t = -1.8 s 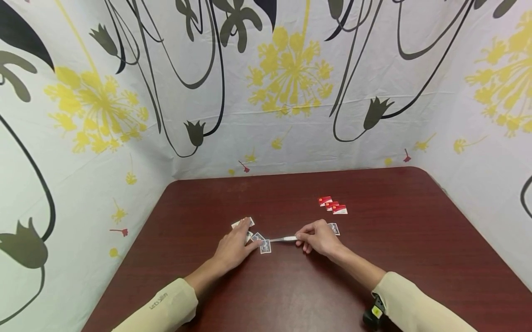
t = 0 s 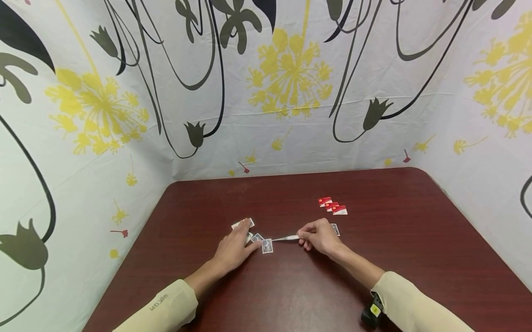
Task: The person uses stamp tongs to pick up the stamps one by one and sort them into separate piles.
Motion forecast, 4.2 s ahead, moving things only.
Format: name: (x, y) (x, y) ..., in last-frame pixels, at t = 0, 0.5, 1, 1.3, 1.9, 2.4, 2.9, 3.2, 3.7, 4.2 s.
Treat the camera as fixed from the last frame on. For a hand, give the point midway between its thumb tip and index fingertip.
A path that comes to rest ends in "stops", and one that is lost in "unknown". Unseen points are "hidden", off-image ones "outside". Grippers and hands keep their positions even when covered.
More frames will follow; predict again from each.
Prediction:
metal stamp tongs: (289, 238) (292, 237) (303, 232) (317, 228) (346, 226) (360, 228) (364, 229) stops
blue-grey stamp with white border: (267, 246) (271, 244) (281, 239) (292, 234) (320, 230) (335, 232) (339, 235) stops
right hand: (303, 235) (307, 234) (318, 230) (331, 227) (362, 225) (377, 227) (380, 229) stops

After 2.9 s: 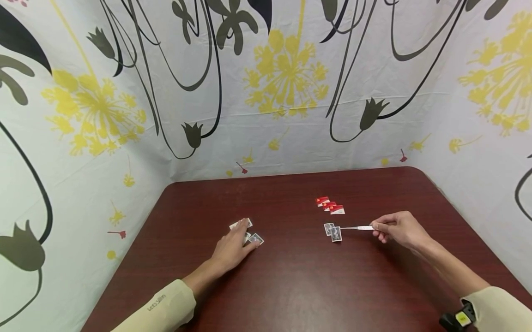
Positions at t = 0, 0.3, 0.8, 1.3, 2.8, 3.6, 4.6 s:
metal stamp tongs: (361, 228) (361, 227) (362, 228) (362, 231) (362, 240) (349, 234) (313, 227)
right hand: (377, 228) (377, 227) (377, 228) (378, 231) (378, 241) (364, 235) (327, 227)

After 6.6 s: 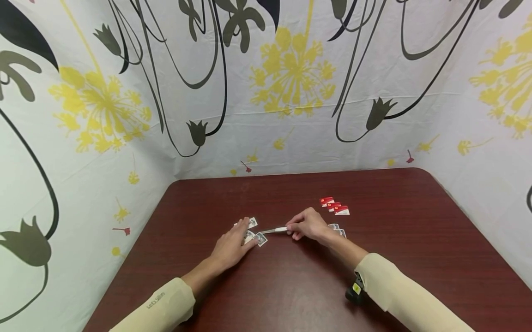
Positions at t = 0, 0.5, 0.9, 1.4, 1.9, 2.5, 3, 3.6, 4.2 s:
metal stamp tongs: (278, 231) (277, 230) (277, 230) (278, 231) (282, 233) (283, 233) (283, 232) (292, 226) (317, 223)
blue-grey stamp with white border: (260, 239) (260, 239) (260, 239) (261, 239) (262, 240) (262, 240) (263, 239) (271, 231) (295, 228)
right hand: (291, 228) (291, 228) (291, 228) (291, 227) (295, 229) (296, 230) (297, 229) (305, 224) (330, 222)

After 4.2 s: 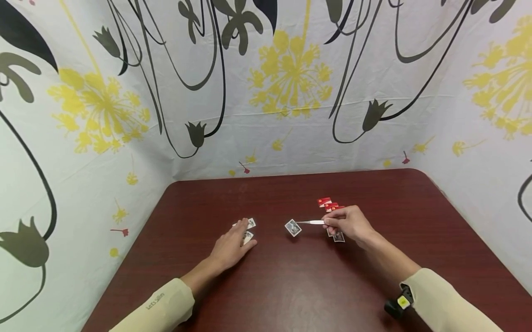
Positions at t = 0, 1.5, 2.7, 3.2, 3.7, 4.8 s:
metal stamp tongs: (314, 222) (371, 235) (373, 241) stops
blue-grey stamp with white border: (293, 228) (346, 234) (347, 239) stops
right hand: (327, 222) (387, 236) (389, 244) stops

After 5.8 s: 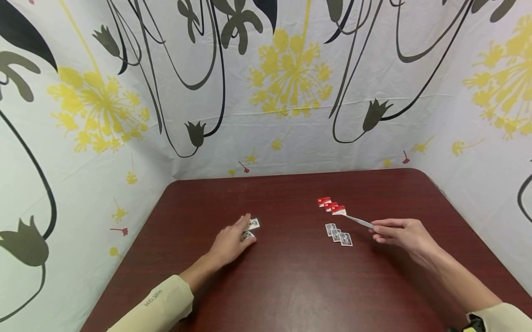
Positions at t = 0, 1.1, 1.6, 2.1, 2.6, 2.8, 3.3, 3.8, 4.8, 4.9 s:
metal stamp tongs: (362, 222) (304, 217) (285, 218) (274, 219) (271, 220) (271, 220) (271, 220) (272, 221) (277, 222) (277, 221)
right hand: (378, 226) (318, 217) (298, 218) (289, 218) (285, 218) (285, 218) (285, 219) (286, 220) stops

